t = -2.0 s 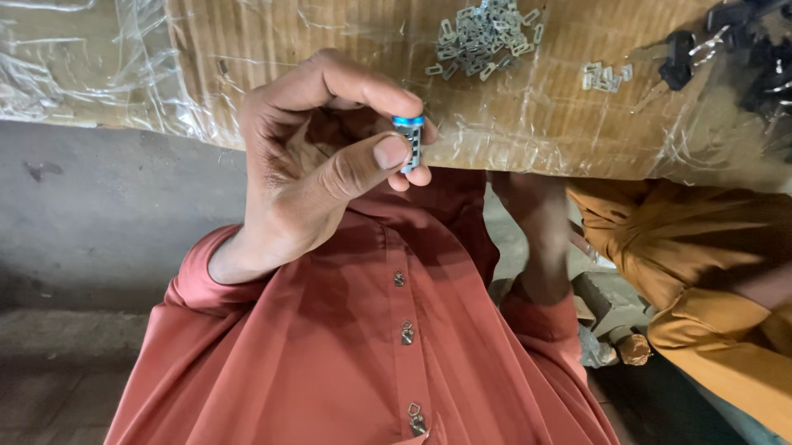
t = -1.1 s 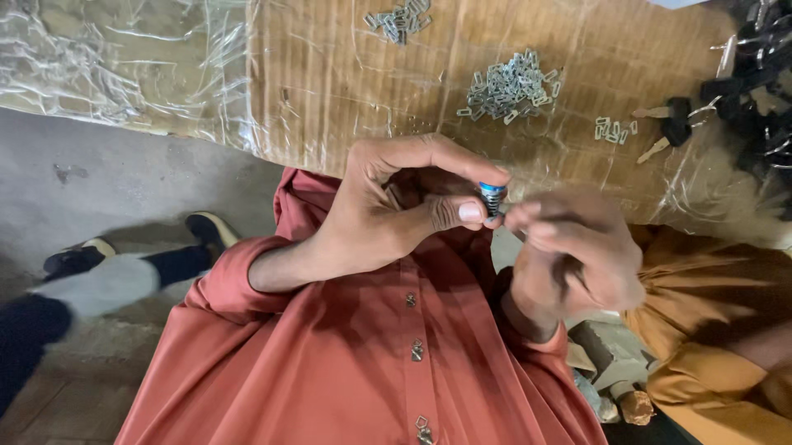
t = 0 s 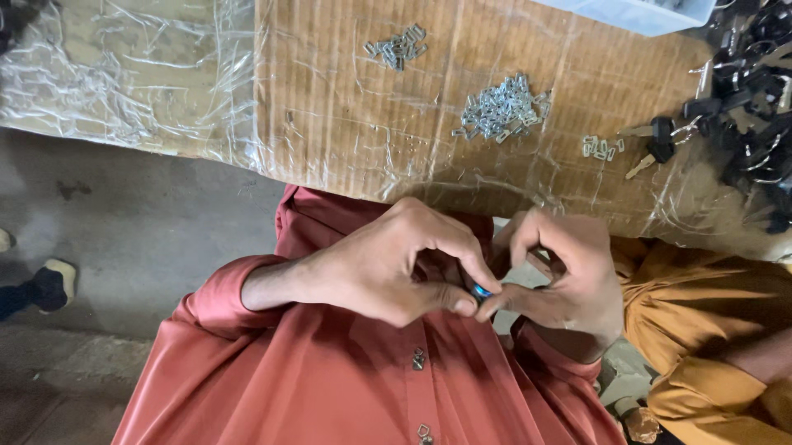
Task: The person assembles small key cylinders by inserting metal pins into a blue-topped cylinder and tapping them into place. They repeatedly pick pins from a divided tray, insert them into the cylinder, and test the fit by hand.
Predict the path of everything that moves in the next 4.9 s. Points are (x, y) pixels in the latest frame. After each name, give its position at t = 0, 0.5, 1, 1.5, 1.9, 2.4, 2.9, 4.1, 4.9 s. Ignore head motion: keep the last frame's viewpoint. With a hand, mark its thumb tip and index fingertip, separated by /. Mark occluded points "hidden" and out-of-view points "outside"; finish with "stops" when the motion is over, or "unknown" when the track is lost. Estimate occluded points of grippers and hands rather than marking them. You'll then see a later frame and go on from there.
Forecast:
blue-topped key cylinder: (481, 294) (447, 212) (472, 227) (484, 238) (443, 323) (352, 357) (311, 289) (347, 266) (436, 264)
left hand: (464, 296)/(486, 279) (442, 218)/(449, 193) (458, 237)/(467, 213) (474, 255)/(487, 230) (424, 324)/(442, 309) (347, 367)/(356, 349) (298, 295)/(304, 268) (341, 270)/(343, 251) (425, 268)/(438, 247)
right hand: (479, 297)/(510, 262) (492, 211)/(492, 202) (536, 205)/(543, 199) (511, 239)/(508, 250) (450, 311)/(477, 278) unknown

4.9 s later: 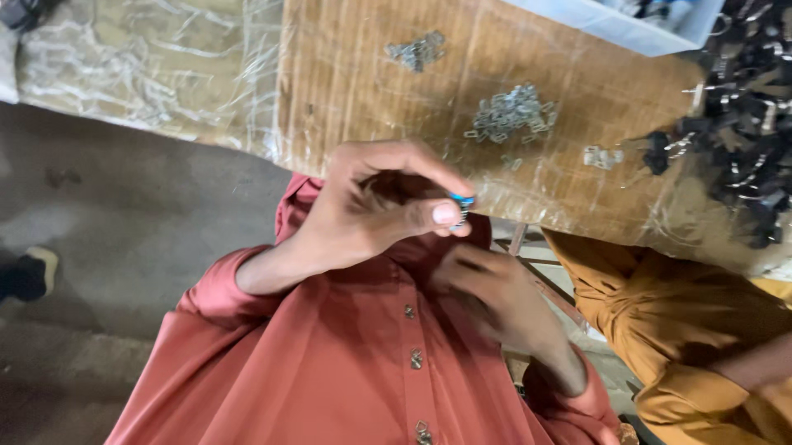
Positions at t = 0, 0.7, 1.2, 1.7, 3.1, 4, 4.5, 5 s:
blue-topped key cylinder: (460, 210) (468, 228) (449, 249) (485, 241) (492, 231) (514, 394) hidden hidden
black-headed keys on a ring: (657, 151) (657, 151) (657, 151) (657, 151) (587, 275) (521, 313) hidden hidden
left hand: (450, 214)/(462, 195) (461, 229)/(471, 210) (442, 253)/(455, 246) (472, 241)/(485, 229) (486, 228)/(498, 223) (469, 300)/(508, 265) (382, 244)/(403, 224) (502, 46)/(521, 17)
right hand: (462, 296)/(440, 271) (491, 213)/(491, 212) (685, 203)/(679, 217) (754, 192)/outside (620, 267)/(658, 271) (544, 391)/(536, 380) outside outside

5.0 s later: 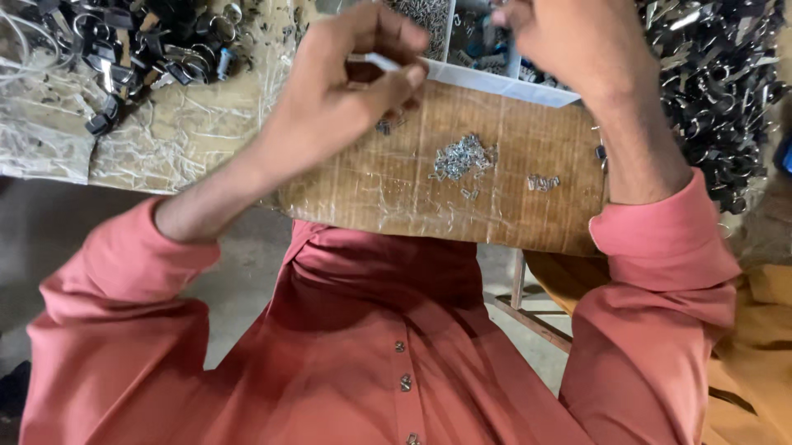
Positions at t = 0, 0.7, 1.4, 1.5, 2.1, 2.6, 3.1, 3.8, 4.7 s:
left hand: (405, 73)/(412, 57) outside outside outside outside outside outside outside outside
right hand: (509, 8)/(501, 11) outside outside (476, 6)/outside outside outside outside outside outside

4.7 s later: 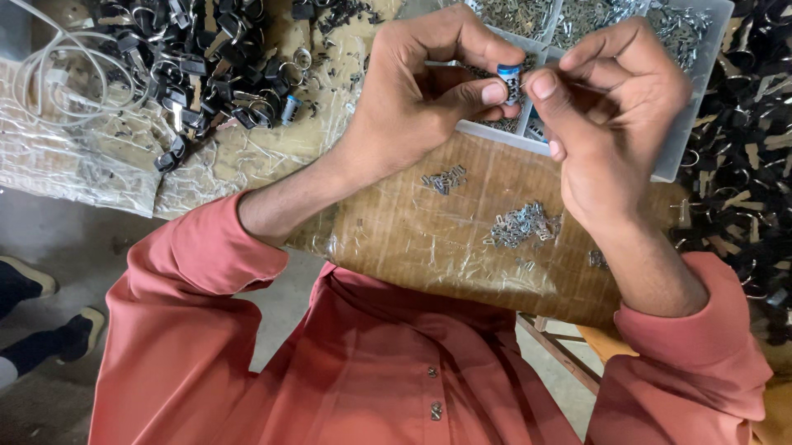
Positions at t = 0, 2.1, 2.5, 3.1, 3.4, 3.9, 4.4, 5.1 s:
blue-topped key cylinder: (509, 84) hidden hidden (480, 79) (493, 78) (492, 79) (494, 68) (496, 91)
right hand: (540, 81)/(575, 77) (519, 185)/(566, 73) (514, 193)/(560, 111) (485, 106)/(506, 107) (538, 87)/(527, 90) (511, 89)/(516, 97) (509, 81)/(512, 84) (533, 78)/(556, 52)

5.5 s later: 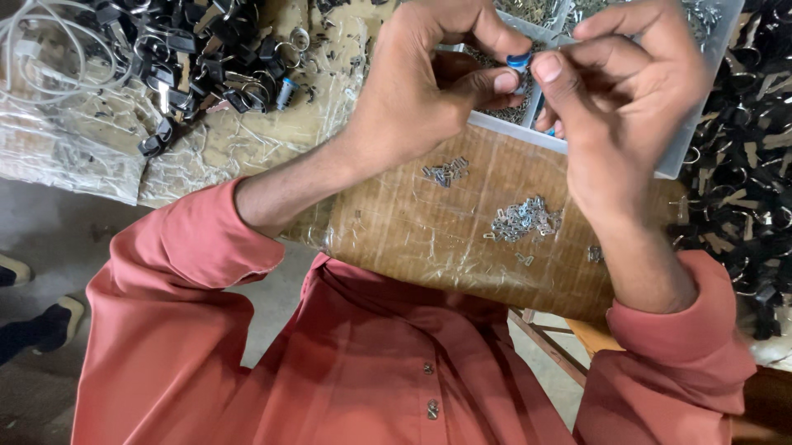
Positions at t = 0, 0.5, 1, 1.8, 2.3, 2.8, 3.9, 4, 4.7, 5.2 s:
blue-topped key cylinder: (519, 70) (515, 54) (521, 65) (527, 73) hidden hidden (375, 352) (396, 363) (516, 385) (527, 388)
left hand: (509, 79)/(513, 58) (505, 58)/(517, 28) (512, 75)/(516, 48) (515, 82)/(525, 55) (506, 117)/(519, 107) (341, 264)/(346, 255) (363, 358)/(365, 340) (386, 368)/(387, 348) (509, 388)/(519, 372) (521, 382)/(532, 376)
right hand: (544, 48)/(584, 39) (550, 49)/(557, 36) (545, 59)/(584, 32) (547, 76)/(585, 57) (720, 187)/(748, 151) unknown

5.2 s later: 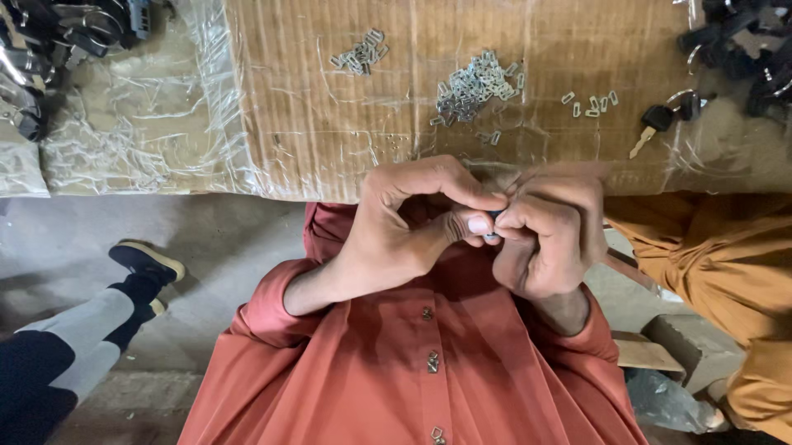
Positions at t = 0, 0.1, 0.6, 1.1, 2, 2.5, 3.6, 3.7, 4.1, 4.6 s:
blue-topped key cylinder: (493, 226) (485, 225) (455, 212) (508, 203) (487, 186) (432, 203) (485, 204) (488, 205) (484, 262) (498, 205)
left hand: (487, 222)/(494, 208) (483, 234)/(488, 220) (447, 212)/(451, 193) (492, 203)/(502, 187) (474, 186)/(484, 167) (423, 194)/(424, 188) (474, 208)/(485, 182) (477, 208)/(486, 184) (473, 273)/(480, 256) (486, 208)/(499, 184)
right hand: (508, 197)/(516, 207) (499, 211)/(517, 206) (508, 189)/(512, 185) (545, 200)/(554, 208) (590, 173)/(597, 155) (478, 222)/(470, 209) (527, 215)/(531, 222) (516, 203)/(521, 207) (502, 236)/(535, 205) (560, 233)/(568, 229)

